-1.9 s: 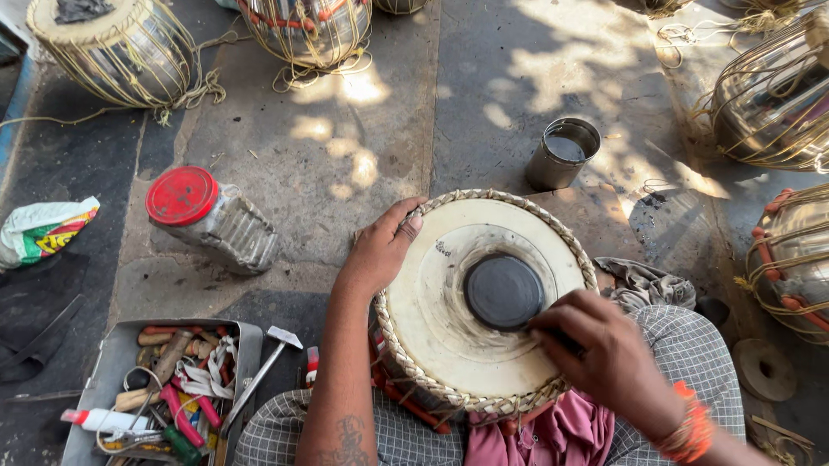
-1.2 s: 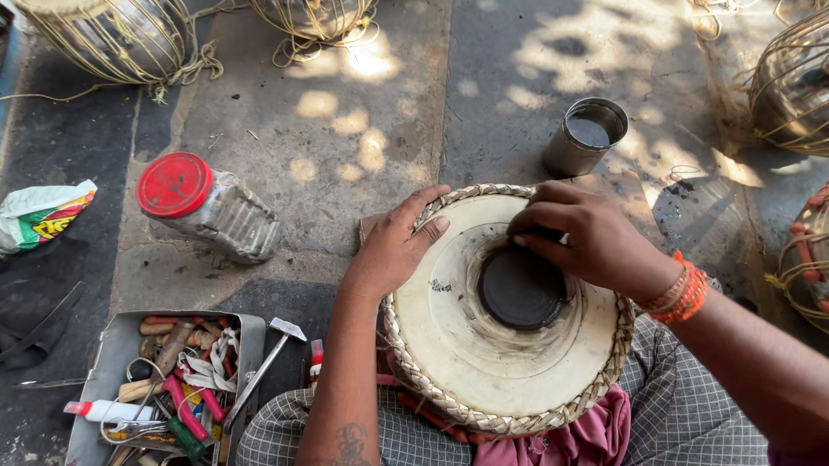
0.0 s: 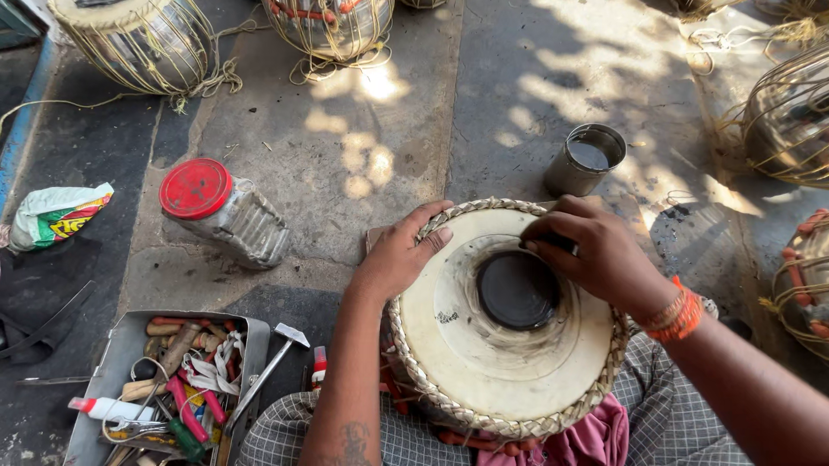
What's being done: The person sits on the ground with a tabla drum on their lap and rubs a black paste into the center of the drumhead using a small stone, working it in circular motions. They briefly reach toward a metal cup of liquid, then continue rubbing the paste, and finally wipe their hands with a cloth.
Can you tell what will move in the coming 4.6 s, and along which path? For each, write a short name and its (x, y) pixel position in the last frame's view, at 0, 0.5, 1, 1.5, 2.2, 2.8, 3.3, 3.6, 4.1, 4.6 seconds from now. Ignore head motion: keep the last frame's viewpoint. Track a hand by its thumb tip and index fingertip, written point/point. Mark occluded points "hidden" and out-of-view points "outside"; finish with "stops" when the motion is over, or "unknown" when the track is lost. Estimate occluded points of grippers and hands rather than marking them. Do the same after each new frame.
small dark rubbing stone: (553, 242) (557, 266) (559, 347) (568, 251) (535, 253) (576, 274) (524, 250) (541, 265) (562, 319) (538, 250)
left hand: (451, 231)/(447, 205) (447, 233)/(446, 208) (438, 225)/(437, 202) (435, 214)/(423, 200) (447, 236)/(448, 205) (427, 224)/(413, 217) (447, 234)/(447, 207) (450, 231)/(451, 204) (436, 220)/(424, 208) (449, 232)/(445, 202)
right hand: (532, 250)/(529, 235) (544, 270)/(538, 252) (540, 345)/(545, 333) (551, 253)/(550, 240) (521, 257)/(517, 241) (552, 279)/(554, 265) (508, 256)/(500, 240) (526, 268)/(520, 250) (545, 315)/(543, 300) (517, 259)/(512, 245)

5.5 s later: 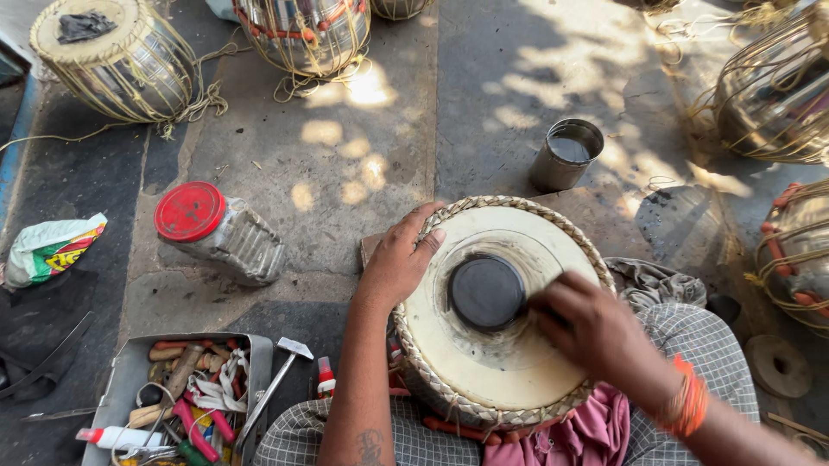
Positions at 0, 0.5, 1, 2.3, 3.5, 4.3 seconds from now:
small dark rubbing stone: (551, 313) (551, 258) (521, 270) (531, 282) (538, 295) (539, 261)
right hand: (532, 319)/(532, 307) (538, 265)/(534, 251) (504, 279)/(496, 262) (522, 290)/(514, 273) (537, 307)/(531, 287) (521, 270)/(515, 259)

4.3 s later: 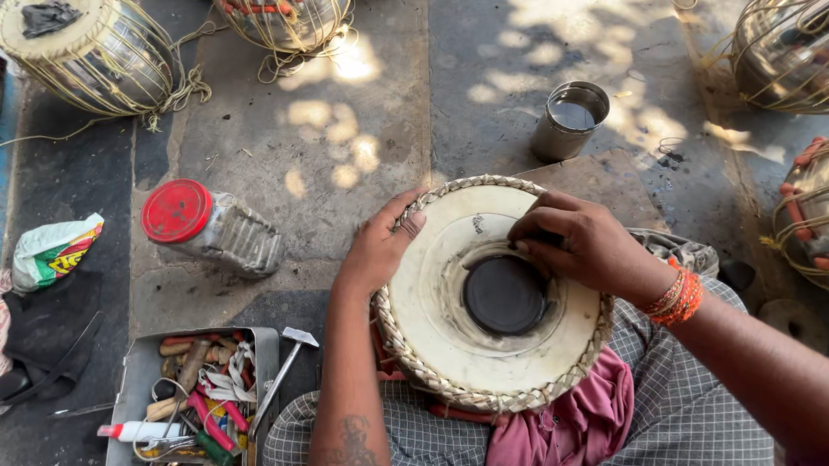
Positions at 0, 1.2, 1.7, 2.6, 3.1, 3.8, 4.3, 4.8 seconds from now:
tabla drum with cream head, braided rim and black center: (492, 296) (497, 297) (492, 297) (510, 304) (507, 302) (501, 302) (499, 291) (508, 293)
small dark rubbing stone: (540, 239) (528, 248) (570, 295) (579, 111) (630, 107) (724, 100) (727, 134) (539, 219)
left hand: (425, 215)/(423, 188) (427, 213)/(426, 188) (424, 215)/(422, 192) (429, 236)/(427, 210) (429, 230)/(426, 205) (423, 220)/(420, 198) (411, 220)/(397, 211) (435, 213)/(430, 188)
right hand: (521, 250)/(516, 239) (515, 256)/(508, 240) (568, 300)/(561, 279) (568, 115)/(581, 112) (585, 60)/(607, 82) (686, 90)/(696, 92) (698, 134)/(710, 119) (529, 232)/(517, 218)

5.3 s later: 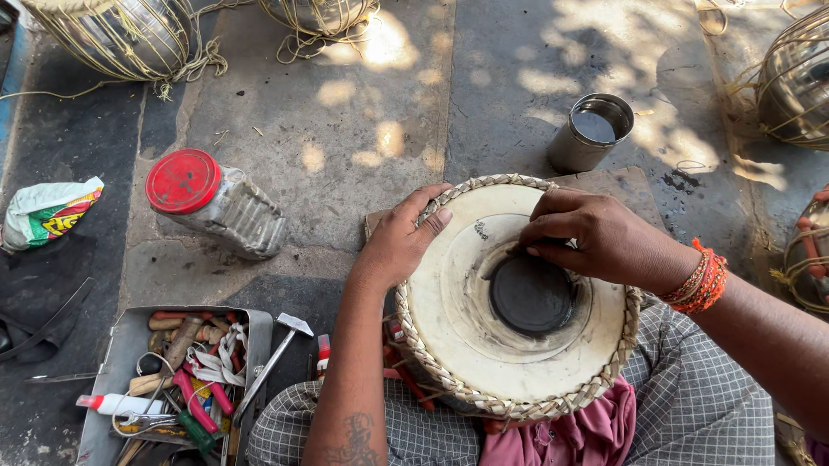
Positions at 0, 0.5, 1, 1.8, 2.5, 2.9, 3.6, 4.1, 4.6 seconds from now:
tabla drum with cream head, braided rim and black center: (517, 300) (512, 298) (506, 294) (511, 304) (498, 300) (508, 302) (500, 303) (509, 303) (516, 306)
small dark rubbing stone: (547, 242) (569, 253) (587, 338) (549, 235) (582, 308) (589, 236) (582, 275) (577, 234) (555, 237)
left hand: (451, 211)/(445, 185) (447, 210)/(441, 189) (442, 205)/(430, 187) (457, 214)/(450, 183) (445, 206)/(437, 185) (445, 206)/(426, 181) (450, 213)/(443, 190) (453, 216)/(441, 180) (463, 226)/(455, 185)
right hand: (537, 255)/(522, 242) (555, 262)/(544, 247) (563, 342)/(559, 324) (534, 240)/(526, 225) (564, 311)/(566, 298) (571, 243)/(571, 229) (564, 281)/(563, 263) (554, 238)/(555, 222) (541, 243)/(533, 225)

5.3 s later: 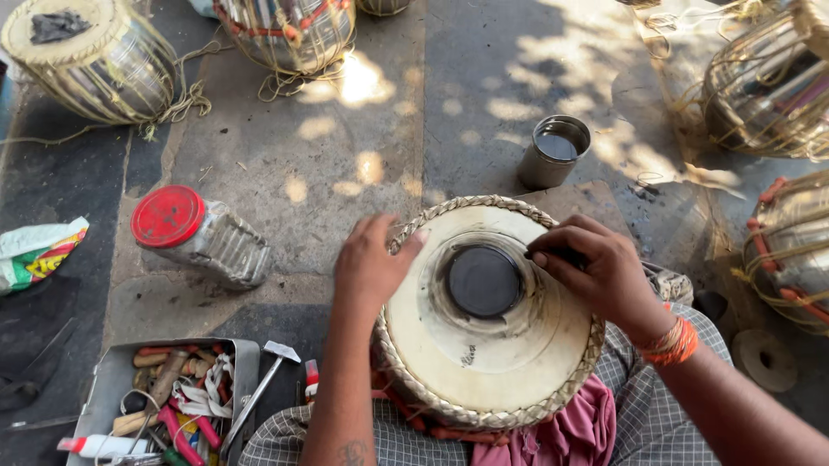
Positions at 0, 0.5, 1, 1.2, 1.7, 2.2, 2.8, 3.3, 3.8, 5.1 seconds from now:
tabla drum with cream head, braided rim and black center: (488, 316) (499, 317) (492, 316) (491, 313) (497, 316) (498, 318) (484, 313) (457, 316) (488, 322) (484, 314)
small dark rubbing stone: (557, 256) (503, 242) (545, 279) (541, 320) (508, 235) (501, 251) (537, 329) (521, 267) (486, 248) (543, 298)
left hand: (423, 235)/(393, 215) (445, 242)/(432, 207) (443, 241)/(429, 207) (438, 237)/(424, 206) (438, 236)/(431, 206) (437, 240)/(431, 207) (417, 235)/(406, 223) (410, 239)/(403, 204) (426, 241)/(421, 211) (419, 229)/(404, 217)
right hand: (539, 262)/(537, 248) (490, 247)/(480, 235) (531, 284)/(530, 269) (532, 321)/(529, 305) (492, 248)/(489, 237) (486, 258)/(477, 244) (519, 327)/(520, 312) (506, 272)/(500, 258) (470, 259)/(464, 246) (527, 296)/(525, 281)

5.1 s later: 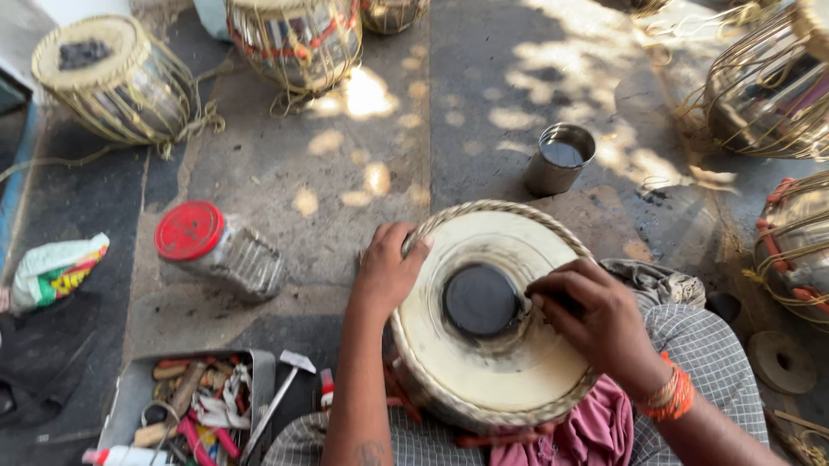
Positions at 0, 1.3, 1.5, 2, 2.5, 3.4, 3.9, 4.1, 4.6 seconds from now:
tabla drum with cream head, braided rim and black center: (496, 320) (506, 314) (501, 316) (510, 316) (509, 312) (513, 308) (512, 306) (512, 302) (518, 301)
small dark rubbing stone: (554, 302) (532, 281) (560, 307) (495, 272) (544, 302) (526, 276) (582, 317) (568, 271) (511, 276)
left hand: (430, 237)/(414, 226) (440, 244)/(432, 217) (438, 244)/(429, 217) (441, 248)/(430, 223) (440, 251)/(428, 220) (445, 251)/(435, 219) (439, 242)/(425, 219) (430, 228)/(419, 216) (451, 240)/(445, 206)
right hand: (539, 300)/(536, 285) (518, 291)/(511, 273) (542, 315)/(536, 298) (483, 282)/(470, 266) (530, 310)/(523, 285) (517, 287)/(502, 268) (562, 320)/(568, 305) (551, 280)/(551, 263) (509, 287)/(490, 273)

